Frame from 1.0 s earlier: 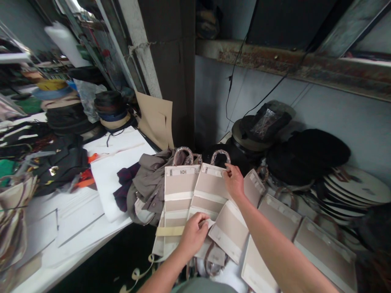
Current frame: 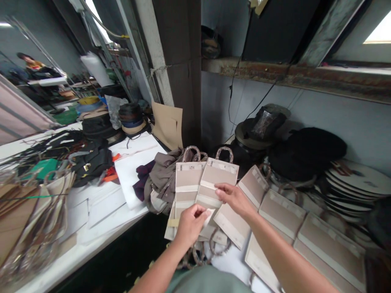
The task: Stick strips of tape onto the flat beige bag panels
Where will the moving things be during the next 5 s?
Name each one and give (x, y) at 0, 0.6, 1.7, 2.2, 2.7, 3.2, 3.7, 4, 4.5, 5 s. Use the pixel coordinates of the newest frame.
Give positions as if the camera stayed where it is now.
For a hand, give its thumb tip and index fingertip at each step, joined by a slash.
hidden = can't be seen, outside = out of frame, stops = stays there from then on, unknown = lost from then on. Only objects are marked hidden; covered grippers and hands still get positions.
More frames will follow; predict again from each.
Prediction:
strip of tape: (208, 214) (216, 214) (201, 191) (196, 192) (188, 190) (189, 194) (188, 196) (191, 200) (193, 200) (187, 199)
left hand: (208, 212)/(205, 218) (215, 218)/(214, 218) (199, 192)/(202, 197) (197, 192)/(199, 194) (186, 195)/(189, 191) (190, 197)/(192, 190) (187, 196)/(190, 200) (191, 201)/(193, 202) (192, 202)/(193, 203) (185, 200)/(187, 194)
right hand: (217, 191)/(216, 187) (220, 216)/(218, 211) (210, 166)/(210, 169) (212, 162)/(214, 161) (201, 175)/(202, 177) (193, 195)/(190, 195) (199, 178)/(198, 180) (199, 165)/(200, 167) (200, 162)/(201, 164) (195, 171)/(195, 172)

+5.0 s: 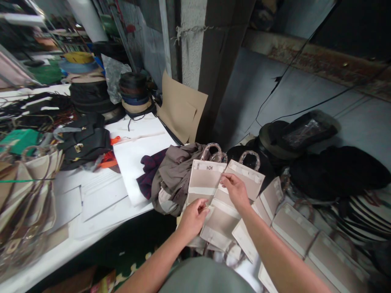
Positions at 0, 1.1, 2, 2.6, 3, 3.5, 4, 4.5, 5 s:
strip of tape: (209, 209) (211, 199) (205, 200) (201, 202) (201, 206) (206, 202) (199, 196) (190, 194) (194, 189)
left hand: (207, 211)/(209, 203) (212, 202)/(211, 205) (203, 200)/(203, 204) (199, 202)/(200, 205) (199, 208)/(201, 203) (206, 207)/(206, 202) (197, 199)/(200, 202) (189, 194)/(192, 196) (193, 188)/(193, 191)
right hand: (222, 179)/(220, 178) (215, 199)/(212, 198) (209, 166)/(208, 165) (218, 159)/(216, 160) (216, 170)/(214, 170) (211, 199)/(208, 199) (202, 194)/(202, 197) (198, 164)/(197, 166) (204, 159)/(205, 158)

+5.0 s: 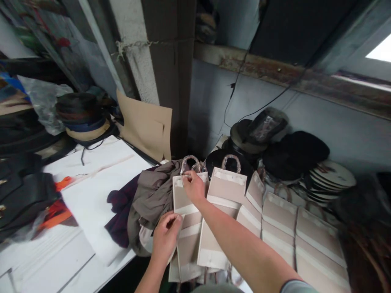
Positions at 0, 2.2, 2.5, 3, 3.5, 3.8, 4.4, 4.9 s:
beige bag panel with handle: (189, 218) (311, 265) (307, 250) stops
strip of tape: (180, 217) (232, 245) (242, 251) (225, 240) (204, 219) (199, 220) (202, 229) (210, 235)
left hand: (179, 217)/(180, 219) (240, 254)/(215, 223) (249, 262)/(237, 238) (223, 243)/(223, 248) (205, 219)/(206, 223) (198, 218)/(199, 223) (203, 234)/(202, 227) (212, 240)/(210, 236)
right hand: (185, 178)/(185, 176) (298, 231)/(291, 225) (256, 257)/(246, 248) (233, 240)/(229, 246) (215, 189)/(213, 192) (214, 187)/(213, 188) (216, 187)/(216, 179) (214, 226)/(209, 220)

